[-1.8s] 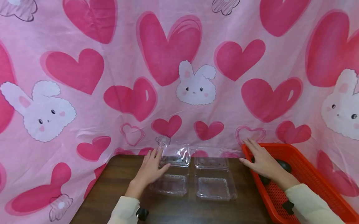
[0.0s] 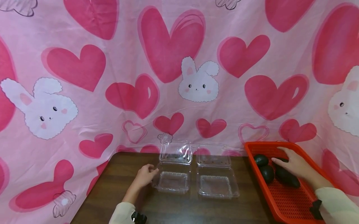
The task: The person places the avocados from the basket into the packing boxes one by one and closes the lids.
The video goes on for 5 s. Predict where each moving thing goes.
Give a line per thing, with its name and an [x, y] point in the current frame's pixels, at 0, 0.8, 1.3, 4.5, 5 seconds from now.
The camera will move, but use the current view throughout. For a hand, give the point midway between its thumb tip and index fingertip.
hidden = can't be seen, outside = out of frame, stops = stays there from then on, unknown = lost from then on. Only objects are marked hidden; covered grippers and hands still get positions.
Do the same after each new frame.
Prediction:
dark green avocado: [287, 178] [287, 178] [287, 178] hidden [287, 169]
right hand: [277, 155] [283, 159] [285, 161] unknown

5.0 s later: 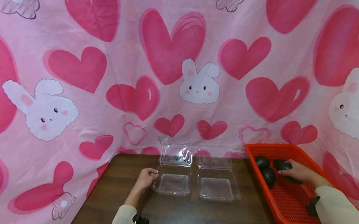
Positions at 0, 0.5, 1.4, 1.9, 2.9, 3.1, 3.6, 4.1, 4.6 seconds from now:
dark green avocado: [288, 170] [280, 163] [259, 154] [243, 155] [207, 162] [202, 164] [187, 169] [179, 172] [175, 176]
right hand: [285, 170] [278, 162] [256, 153] [240, 153] [204, 160] [198, 162] [183, 167] [177, 169] [173, 172]

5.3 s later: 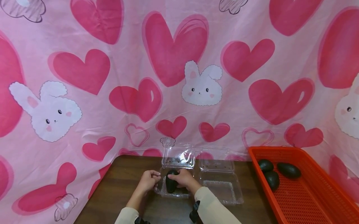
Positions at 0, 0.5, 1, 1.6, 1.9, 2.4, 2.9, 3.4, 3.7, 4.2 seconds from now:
right hand: [171, 178] [170, 180] [171, 180] [177, 175] [179, 170] [190, 161] [218, 147] [240, 147] [247, 149] [262, 155]

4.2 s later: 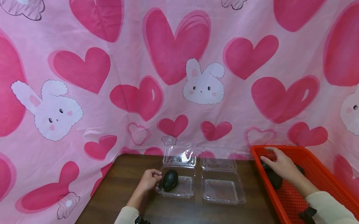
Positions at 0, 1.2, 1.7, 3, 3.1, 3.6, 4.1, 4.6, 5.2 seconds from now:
dark green avocado: [275, 179] [274, 180] [274, 181] [275, 180] [276, 179] [277, 173] [272, 165] [255, 162] [223, 165]
right hand: [265, 154] [276, 177] [272, 176] [275, 175] [275, 174] [276, 168] [271, 161] [254, 157] [223, 160]

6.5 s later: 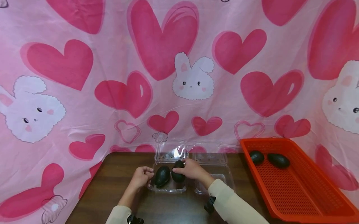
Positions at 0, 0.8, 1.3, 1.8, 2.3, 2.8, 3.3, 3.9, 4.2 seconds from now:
right hand: [176, 169] [172, 172] [172, 172] [174, 169] [181, 158] [187, 149] [187, 149] [187, 145] [186, 143]

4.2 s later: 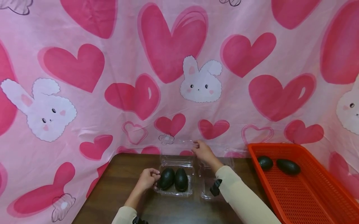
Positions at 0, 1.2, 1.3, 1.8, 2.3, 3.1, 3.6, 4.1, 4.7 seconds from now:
right hand: [192, 146] [188, 166] [188, 168] [188, 178] [189, 183] [193, 179] stops

